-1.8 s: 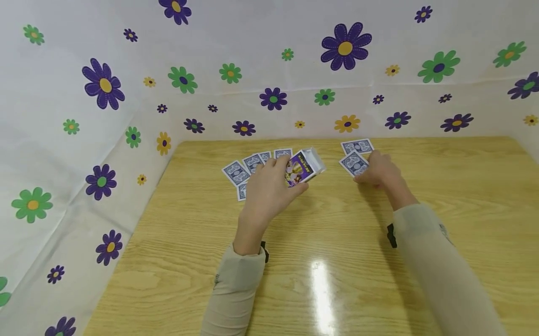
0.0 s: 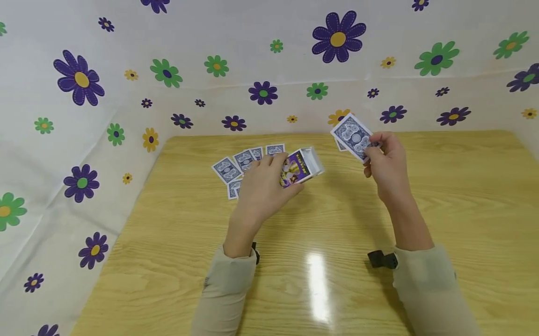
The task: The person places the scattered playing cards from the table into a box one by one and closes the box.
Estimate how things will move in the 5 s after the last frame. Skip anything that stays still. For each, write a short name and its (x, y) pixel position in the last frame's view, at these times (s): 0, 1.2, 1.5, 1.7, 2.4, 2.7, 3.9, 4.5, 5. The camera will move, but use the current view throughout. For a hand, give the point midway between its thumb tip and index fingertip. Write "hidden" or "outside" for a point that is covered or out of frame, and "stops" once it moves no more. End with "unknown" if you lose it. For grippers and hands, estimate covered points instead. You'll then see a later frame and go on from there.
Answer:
purple playing card box: (292, 169) (302, 171) stops
blue-backed playing card: (355, 138) (341, 155) (338, 157) (334, 158) (333, 158) (326, 161) (318, 162) (314, 162) hidden
left hand: (285, 170) (295, 172) stops
right hand: (353, 147) (345, 151) (342, 152) (341, 152) (336, 154) (328, 157) (319, 161) (315, 163) (309, 167)

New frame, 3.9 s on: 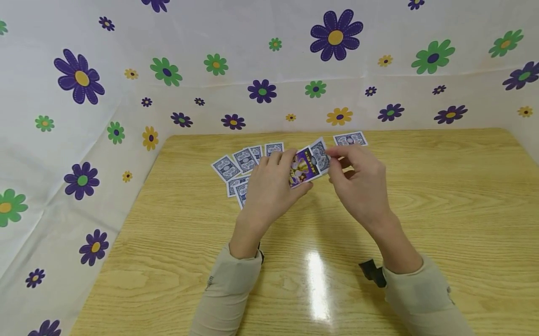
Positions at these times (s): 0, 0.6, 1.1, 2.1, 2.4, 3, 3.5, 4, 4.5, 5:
purple playing card box: (300, 168) (300, 167) (301, 166) (295, 164) (289, 165) (286, 166) (286, 169) stops
blue-backed playing card: (350, 140) (350, 140) (350, 140) (350, 140) (350, 140) (346, 143) (346, 153) (360, 162) stops
left hand: (294, 168) (294, 167) (296, 167) (288, 166) (280, 164) (278, 166) (278, 169) stops
right hand: (317, 158) (313, 159) (308, 164) (324, 152) (343, 147) (346, 150) (344, 159) (355, 166) (360, 164) (359, 163)

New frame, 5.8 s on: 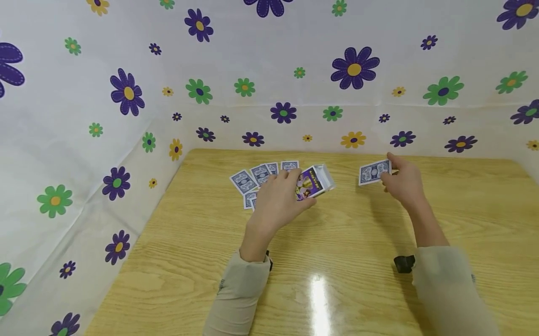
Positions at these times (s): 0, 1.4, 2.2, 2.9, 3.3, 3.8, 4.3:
purple playing card box: (306, 185) (309, 188) (312, 189) (314, 191) stops
blue-backed playing card: (376, 172) (380, 168) (382, 172) (374, 169) (365, 170) (358, 175) (358, 176)
left hand: (297, 185) (302, 187) (304, 188) (307, 191) stops
right hand: (372, 165) (381, 161) (381, 161) (374, 160) (364, 161) (357, 165) (358, 166)

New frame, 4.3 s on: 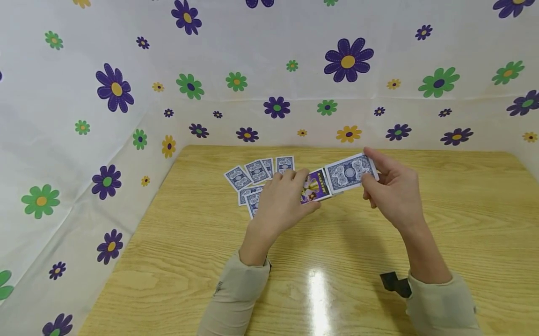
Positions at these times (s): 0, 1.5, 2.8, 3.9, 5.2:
purple playing card box: (311, 188) (314, 186) (315, 184) (340, 172) (374, 184)
blue-backed playing card: (351, 172) (338, 175) hidden hidden hidden
left hand: (303, 187) (306, 186) (304, 183) (312, 182) (250, 195)
right hand: (351, 162) (338, 170) (329, 179) (326, 171) (353, 181)

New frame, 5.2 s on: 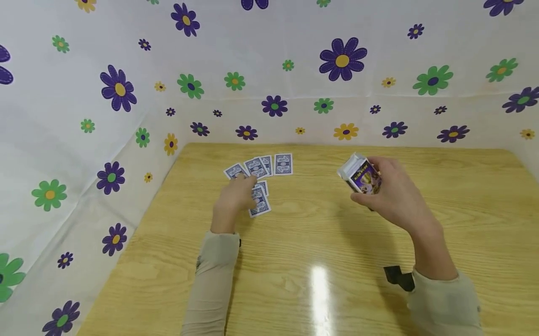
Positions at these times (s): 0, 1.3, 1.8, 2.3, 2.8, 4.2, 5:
purple playing card box: (366, 180) (363, 186) (364, 187) (362, 188) (361, 188) (355, 189) (354, 189)
blue-backed playing card: (258, 202) (263, 193) (257, 188) (254, 186) (266, 176) (318, 175) (327, 177)
blue-backed playing card: (259, 188) (251, 199) (251, 195) (258, 187) stops
left hand: (249, 191) (249, 182) (242, 174) (239, 175) (246, 166) (296, 173) (301, 173)
right hand: (346, 178) (344, 184) (344, 184) (343, 185) (341, 186) (333, 186) (332, 188)

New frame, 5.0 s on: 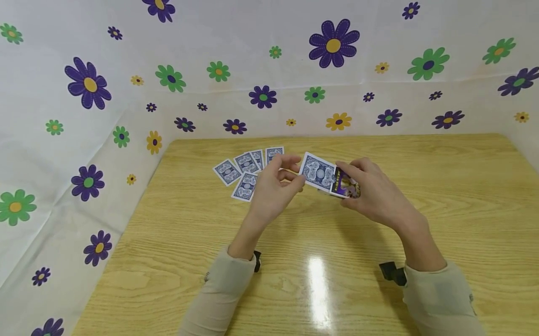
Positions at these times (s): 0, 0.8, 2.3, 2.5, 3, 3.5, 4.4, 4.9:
blue-backed playing card: (321, 175) (332, 176) hidden hidden hidden hidden hidden hidden
blue-backed playing card: (246, 187) (246, 187) (246, 187) (246, 187) (252, 184) (251, 187) (253, 186) (257, 183)
left hand: (293, 170) (313, 179) (267, 169) (246, 181) (244, 181) (239, 180) (240, 180) (241, 175)

